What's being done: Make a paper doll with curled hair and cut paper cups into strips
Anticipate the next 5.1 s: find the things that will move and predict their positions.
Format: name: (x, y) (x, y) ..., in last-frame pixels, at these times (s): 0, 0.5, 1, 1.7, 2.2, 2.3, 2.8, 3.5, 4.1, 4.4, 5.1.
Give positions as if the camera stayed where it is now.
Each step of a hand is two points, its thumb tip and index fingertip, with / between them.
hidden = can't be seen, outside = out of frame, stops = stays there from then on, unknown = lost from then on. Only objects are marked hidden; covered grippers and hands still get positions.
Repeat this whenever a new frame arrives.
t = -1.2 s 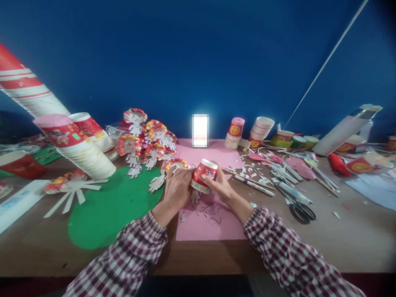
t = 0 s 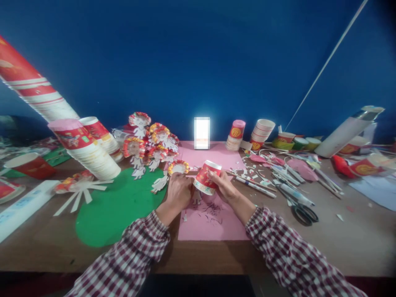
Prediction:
red and white paper cup: (207, 177) (211, 175) (206, 175) (210, 173) (206, 175) (206, 175) (210, 172) (207, 173) (211, 191) stops
left hand: (191, 185)/(193, 188) (198, 182)/(198, 169) (188, 182)/(195, 177) (198, 182)/(195, 178) (191, 182)/(196, 176) (191, 182)/(194, 180) (198, 180)/(192, 184) (191, 183)/(194, 177) (194, 196)/(199, 189) (194, 197)/(196, 191) (198, 198)/(196, 201)
right hand: (209, 172)/(205, 170) (210, 168)/(209, 166) (212, 168)/(207, 164) (213, 167)/(208, 165) (211, 170)/(206, 168) (211, 170)/(206, 167) (214, 166)/(209, 165) (208, 178)/(205, 167) (214, 195)/(212, 185) (213, 196)/(213, 183) (216, 191)/(213, 184)

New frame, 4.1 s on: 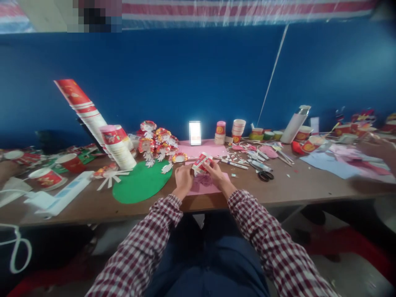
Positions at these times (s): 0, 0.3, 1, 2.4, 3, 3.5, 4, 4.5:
left hand: (191, 170)/(194, 166) (191, 171)/(192, 169) (193, 171)/(192, 175) (193, 171)/(192, 176) (196, 173)/(195, 171) (194, 172)/(193, 175) (197, 171)/(193, 178) (194, 173)/(195, 173)

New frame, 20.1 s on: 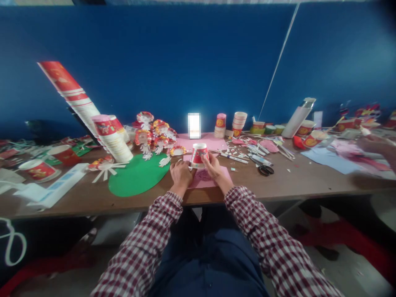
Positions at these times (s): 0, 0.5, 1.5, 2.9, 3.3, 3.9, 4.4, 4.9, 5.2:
right hand: (202, 156)/(201, 155) (203, 157)/(198, 157) (199, 160)/(196, 157) (198, 162)/(197, 156) (200, 160)/(198, 156) (198, 163)/(197, 158) stops

